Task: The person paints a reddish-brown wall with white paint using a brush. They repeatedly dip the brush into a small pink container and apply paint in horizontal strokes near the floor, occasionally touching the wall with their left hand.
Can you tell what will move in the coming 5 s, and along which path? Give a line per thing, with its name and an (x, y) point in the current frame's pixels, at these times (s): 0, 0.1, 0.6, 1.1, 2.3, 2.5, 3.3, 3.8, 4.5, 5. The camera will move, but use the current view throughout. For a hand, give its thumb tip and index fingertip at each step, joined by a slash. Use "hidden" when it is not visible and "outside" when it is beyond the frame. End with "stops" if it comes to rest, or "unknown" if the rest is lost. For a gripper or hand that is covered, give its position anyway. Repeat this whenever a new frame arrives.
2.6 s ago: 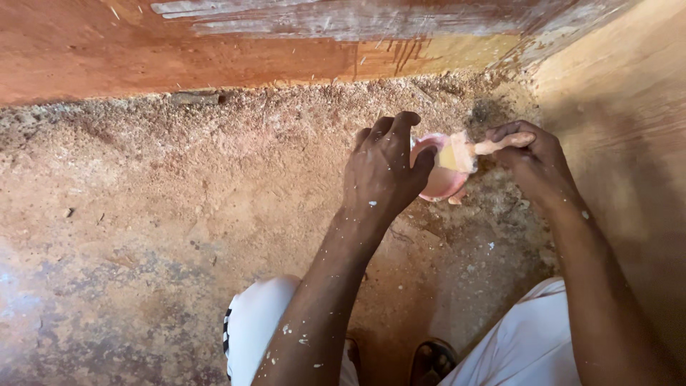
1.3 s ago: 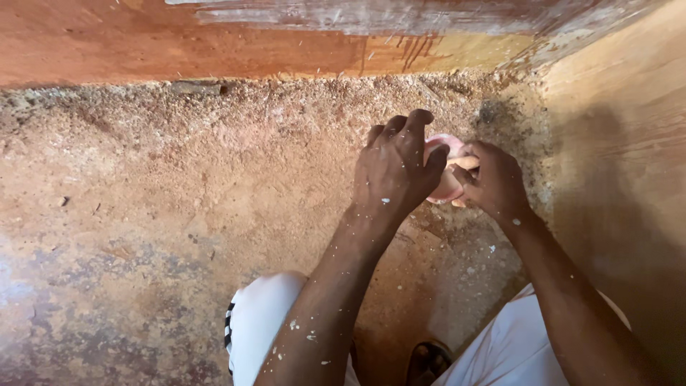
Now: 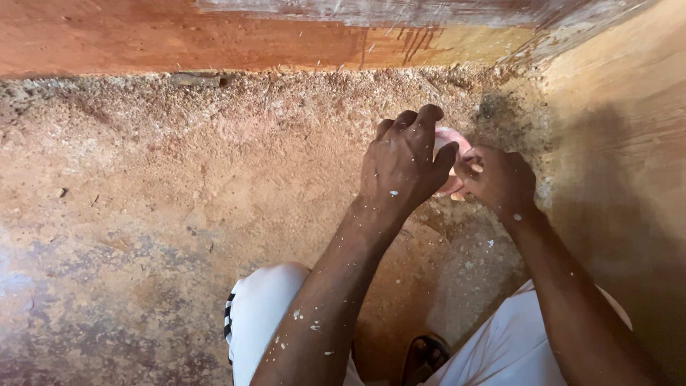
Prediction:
paintbrush with wooden handle: (463, 168) (459, 168) (462, 169) (461, 168) (467, 169) (466, 174) hidden hidden (470, 153) (497, 134)
left hand: (450, 150)/(437, 116) (450, 151)/(437, 116) (452, 150)/(438, 115) (450, 153)/(439, 118) (459, 156)/(444, 120) (460, 157)/(448, 119) (463, 167)/(455, 133) (462, 169)/(454, 134) (451, 148)/(442, 118) (448, 126)/(435, 96)
right hand: (457, 167)/(469, 160) (461, 159)/(473, 157) (466, 180)/(460, 162) (462, 174)/(466, 162) (465, 178)/(471, 162) (461, 183)/(466, 162) (462, 174)/(464, 162) (460, 183)/(462, 168) (483, 153)/(488, 130) (526, 117)/(536, 95)

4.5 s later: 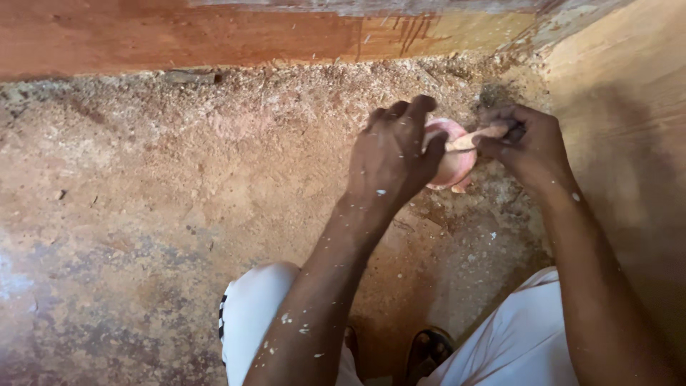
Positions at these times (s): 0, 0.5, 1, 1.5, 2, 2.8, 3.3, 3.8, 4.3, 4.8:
paintbrush with wooden handle: (463, 143) (489, 122) (504, 125) (543, 90) (534, 86) (500, 97) (545, 84) hidden outside outside
left hand: (443, 138)/(432, 107) (437, 116)/(423, 86) (439, 121)/(426, 91) (439, 117)/(428, 85) (440, 113)/(432, 84) (462, 94)/(450, 12) unknown
right hand: (476, 142)/(481, 118) (518, 103)/(527, 80) (525, 103)/(538, 86) (615, 93)/(615, 93) (539, 126)/(533, 106) (487, 126)/(477, 124) (534, 123)/(541, 109) unknown

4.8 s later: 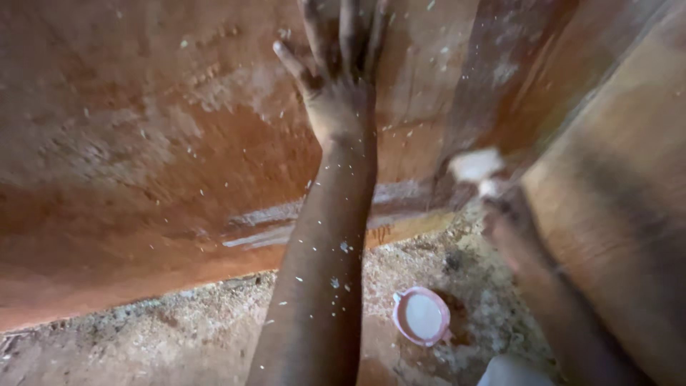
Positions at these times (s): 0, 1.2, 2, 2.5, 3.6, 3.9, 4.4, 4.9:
paintbrush with wooden handle: (483, 179) (525, 99) (472, 235) outside (592, 9) (438, 204) (518, 80) (428, 209)
left hand: (331, 84)/(381, 4) (329, 74)/outside (344, 69)/outside (343, 78)/outside (340, 73)/outside (338, 74)/outside (328, 79)/outside (344, 82)/(384, 1)
right hand: (482, 208)/(487, 196) (530, 139)/(531, 110) (479, 243)/(478, 239) outside (599, 66)/(602, 32) (441, 230)/(445, 214) (531, 113)/(527, 95) (431, 229)/(438, 219)

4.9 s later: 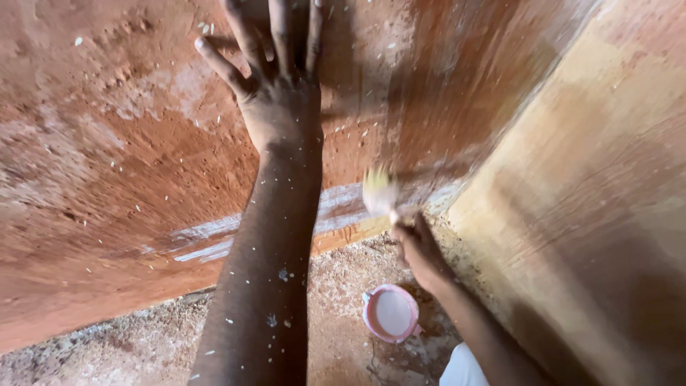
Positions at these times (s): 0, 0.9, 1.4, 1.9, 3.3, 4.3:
paintbrush with wooden handle: (387, 209) (414, 184) (412, 297) (406, 317) (397, 311) (339, 263)
left hand: (284, 83)/outside (302, 141)/(330, 80) unknown
right hand: (391, 229)/(398, 218) (428, 219)/(427, 200) (423, 310)/(420, 293) (421, 328)/(415, 314) (404, 309)/(400, 297) (362, 309)/(367, 293)

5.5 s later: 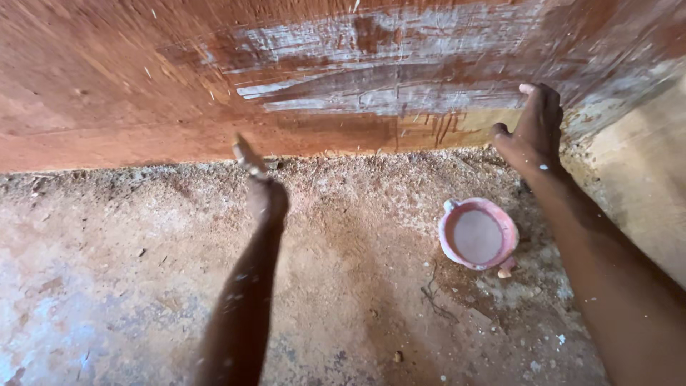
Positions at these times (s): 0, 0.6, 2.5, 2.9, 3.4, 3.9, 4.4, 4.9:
paintbrush with wooden handle: (252, 163) (443, 136) (450, 92) (372, 90) (275, 130) (457, 122) (226, 155) (522, 142)
left hand: (276, 178)/(265, 174) (436, 171)/(434, 151) (441, 120)/(440, 108) (375, 123)/(369, 119) (300, 144)/(295, 149) (443, 160)/(436, 145) (266, 165)/(260, 166) (508, 164)/(498, 156)
right hand: (496, 128)/(524, 87) (521, 117)/(539, 82) (553, 112)/(558, 95) (569, 107)/(578, 91) (526, 113)/(534, 100) (538, 111)/(542, 98) (527, 113)/(535, 98) (546, 109)/(545, 97)

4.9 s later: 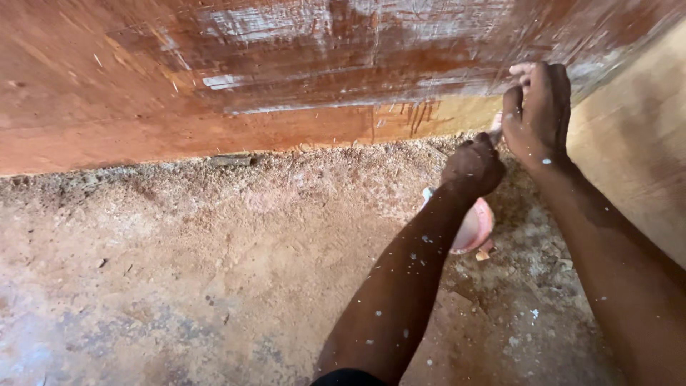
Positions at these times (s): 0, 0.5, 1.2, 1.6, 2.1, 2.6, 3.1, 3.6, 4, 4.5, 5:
paintbrush with wooden handle: (496, 129) (230, 159) (484, 119) (412, 142) (599, 140) (350, 141) (536, 130) (461, 132) (281, 141) (344, 126) (341, 119)
left hand: (483, 151)/(473, 143) (244, 171)/(236, 171) (501, 172)/(492, 160) (367, 187)/(361, 174) (399, 171)/(395, 158) (355, 179)/(354, 171) (424, 163)/(408, 177) (476, 169)/(452, 150) (292, 161)/(277, 155) (357, 150)/(344, 145) (345, 154)/(336, 141)
right hand: (519, 93)/(517, 82) (502, 96)/(506, 87) (477, 133)/(467, 151) (421, 154)/(421, 160) (575, 148)/(573, 147) (370, 167)/(368, 163) (525, 146)/(521, 146) (462, 152)/(457, 153) (453, 174)/(447, 164) (503, 139)/(503, 130) (518, 137)/(510, 119)

